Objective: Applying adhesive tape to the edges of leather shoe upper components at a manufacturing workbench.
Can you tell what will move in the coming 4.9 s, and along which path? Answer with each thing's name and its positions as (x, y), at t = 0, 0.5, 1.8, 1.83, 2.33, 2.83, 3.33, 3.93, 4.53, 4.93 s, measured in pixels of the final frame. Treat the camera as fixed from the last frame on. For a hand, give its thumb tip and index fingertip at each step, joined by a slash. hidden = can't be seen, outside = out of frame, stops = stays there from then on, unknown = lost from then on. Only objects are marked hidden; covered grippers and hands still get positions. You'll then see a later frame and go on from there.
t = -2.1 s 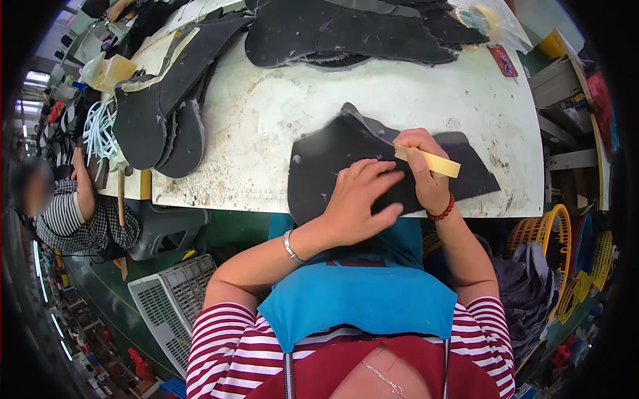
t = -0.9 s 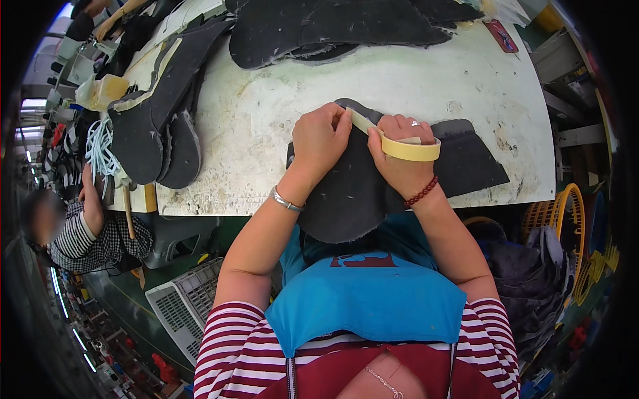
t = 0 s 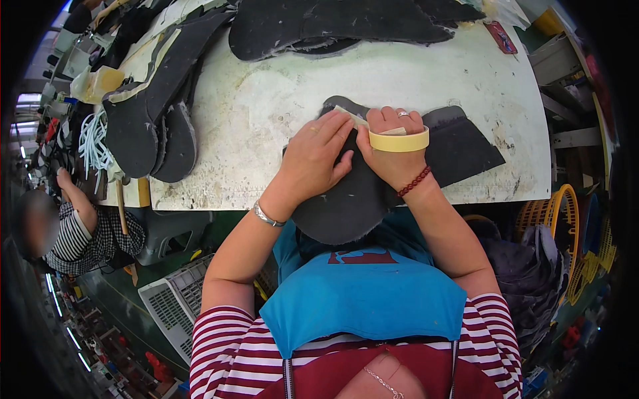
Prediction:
roll of yellow adhesive tape: (399, 139) (435, 144) (469, 131) (468, 131) (456, 122) (452, 164) (487, 163) (478, 154) (475, 174) (472, 181)
black leather shoe upper: (379, 170) (378, 169) (388, 166) (389, 166) (388, 165) (352, 157) (358, 158) (357, 159) (358, 158) (360, 165)
left hand: (348, 153)/(351, 124) (349, 152)/(353, 121) (385, 172)/(391, 140) (386, 172)/(393, 140) (380, 167)/(397, 136) (389, 177)/(404, 153) (388, 177)/(406, 150) (391, 177)/(416, 153) (418, 154)/(426, 134) (439, 163)/(424, 159)
right hand: (365, 131)/(374, 124) (396, 126)/(399, 119) (435, 127)/(438, 118) (433, 127)/(437, 119) (419, 126)/(431, 122) (416, 146)/(419, 130) (452, 151)/(459, 144) (449, 151)/(454, 148) (451, 158)/(451, 141) (446, 166)/(450, 140)

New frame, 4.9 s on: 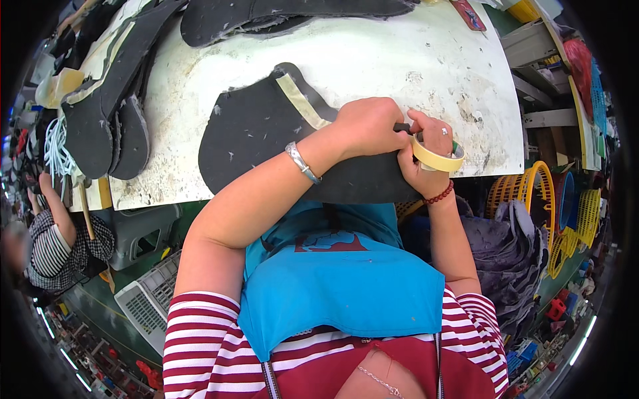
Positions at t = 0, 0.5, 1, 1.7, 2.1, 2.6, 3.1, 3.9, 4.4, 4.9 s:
roll of yellow adhesive tape: (437, 156) (438, 159) (437, 160) (449, 178) (440, 155) (436, 150) (436, 151) (434, 147) (448, 149) (393, 148)
black leather shoe upper: (315, 145) (323, 155) (324, 149) (300, 167) (133, 73) (118, 81) (103, 95) stops
black leather shoe upper: (275, 10) (275, 10) (275, 10) (275, 10) (275, 10) (275, 10) (275, 10) outside (347, 132) (339, 148)
left hand: (400, 139)/(384, 135) (398, 138)/(390, 133) (395, 132)/(384, 133) (360, 102)/(351, 106) (127, 11)/(128, 19) (157, 63)/(149, 20) (191, 9)/outside (256, 19)/outside (360, 174)/(375, 142) (358, 137)/(354, 153)
right hand: (407, 141)/(410, 114) (406, 143)/(417, 128) (405, 142)/(409, 136) (415, 148)/(421, 143) (410, 133)/(413, 127) (405, 133)/(408, 128) (403, 134)/(406, 130) (401, 129)/(404, 128) (428, 144)/(421, 121) (360, 153)/(351, 126)

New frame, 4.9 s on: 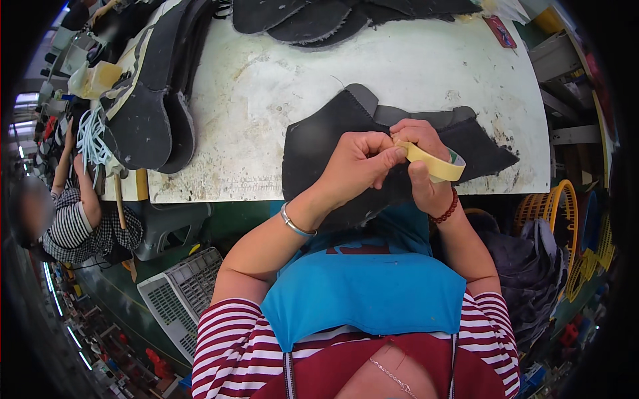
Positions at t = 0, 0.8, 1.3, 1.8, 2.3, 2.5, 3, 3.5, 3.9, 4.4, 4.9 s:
roll of yellow adhesive tape: (435, 163) (429, 157) (418, 148) (423, 153) (461, 146) (461, 137) (451, 121) (445, 156) (486, 158) (490, 154) (488, 152)
black leather shoe upper: (384, 160) (385, 163) (382, 164) (384, 165) (385, 160) (386, 159) (386, 158) (362, 153) (360, 154) (366, 156) (370, 156)
left hand: (403, 151)/(398, 165) (360, 108)/(349, 115) (342, 104)/(329, 111) (363, 161)/(377, 131) (367, 165)/(376, 130) (369, 166)/(378, 130) (365, 164)/(379, 131) (398, 173)/(411, 143) (393, 177)/(408, 147) (397, 182)/(419, 151) (437, 172)/(446, 150)
right hand: (407, 166)/(397, 140) (393, 133)/(400, 135) (383, 130)/(391, 131) (387, 136)/(390, 124) (422, 131)/(430, 127) (419, 128)/(426, 126) (414, 122)/(425, 121) (415, 140)/(416, 119) (451, 143)/(450, 124) (457, 146)/(465, 147) (459, 145)/(464, 145)

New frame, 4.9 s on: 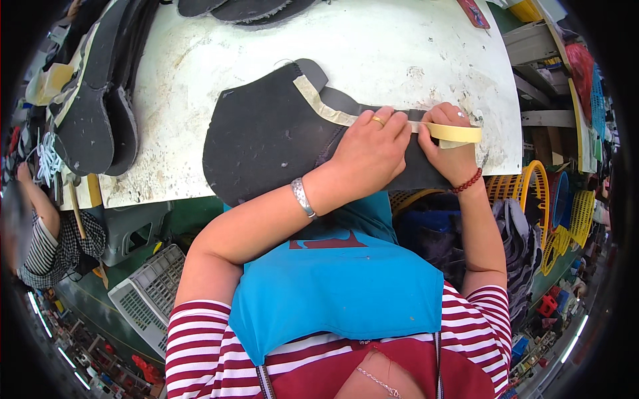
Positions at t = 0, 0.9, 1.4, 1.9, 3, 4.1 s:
roll of yellow adhesive tape: (455, 133) (417, 149) (448, 154) (431, 134) (440, 151) (406, 117)
black leather shoe upper: (319, 142) (307, 159) (277, 151) (81, 60) (87, 89) (87, 89)
black leather shoe upper: outside outside outside outside (334, 110) (328, 130)
left hand: (398, 155)/(407, 131) (383, 123)/(364, 129) (289, 81)/(279, 95) unknown
right hand: (422, 125)/(428, 126) (392, 131)/(399, 129) (401, 126)/(406, 122) (392, 112)/(393, 104) (398, 129)/(402, 123) (359, 111)/(357, 80)

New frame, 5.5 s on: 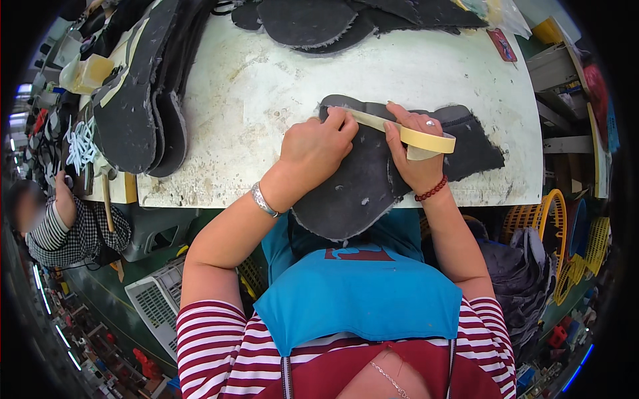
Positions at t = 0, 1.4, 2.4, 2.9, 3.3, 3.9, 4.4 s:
roll of yellow adhesive tape: (427, 140) (451, 125) (447, 147) (489, 166) (487, 154) (485, 152) (474, 168)
black leather shoe upper: (384, 170) (387, 163) (365, 152) (367, 157) (368, 155) (369, 151) (358, 153)
left hand: (341, 144)/(348, 123) (365, 157)/(377, 126) (387, 173)/(401, 146) (390, 177)/(409, 145) (391, 177)/(414, 143) (417, 178)/(429, 150) (440, 148)/(432, 133)
right hand: (388, 126)/(389, 108) (418, 108)/(418, 83) (410, 134)/(413, 114) (456, 151)/(463, 143) (453, 141)/(461, 143) (460, 144)/(466, 142) (449, 150)/(454, 149)

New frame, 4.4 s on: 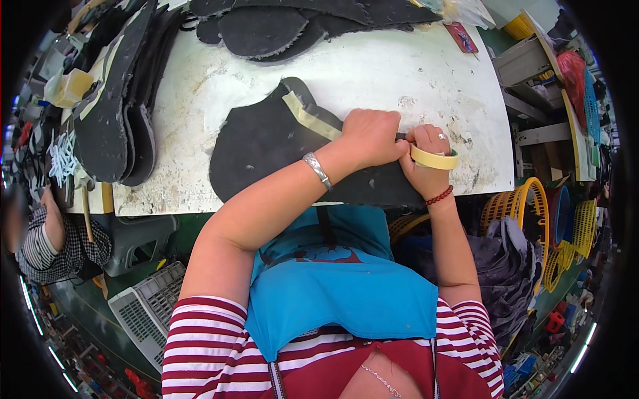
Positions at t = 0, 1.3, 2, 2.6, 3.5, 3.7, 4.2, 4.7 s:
roll of yellow adhesive tape: (434, 158) (402, 138) (399, 136) (427, 144) (385, 177) (385, 185) (413, 158) (368, 128)
black leather shoe upper: (319, 155) (160, 111) (115, 97) stops
black leather shoe upper: (290, 6) (290, 6) outside (314, 27) (322, 128) (322, 128) (322, 128) (320, 143)
left hand: (398, 141)/(389, 128) (111, 59)/(124, 56) (243, 18)/outside (295, 62)/(296, 55) (346, 164)/(348, 169) (347, 171)/(348, 175) (307, 156)/(303, 162) (288, 99)/(284, 101)
right hand: (407, 142)/(411, 140) (363, 131)/(371, 129) (360, 128)/(369, 129) (396, 125)/(400, 127) (336, 187)/(343, 162) (334, 197)/(343, 155) (370, 147)/(368, 129) (326, 111)/(328, 99)

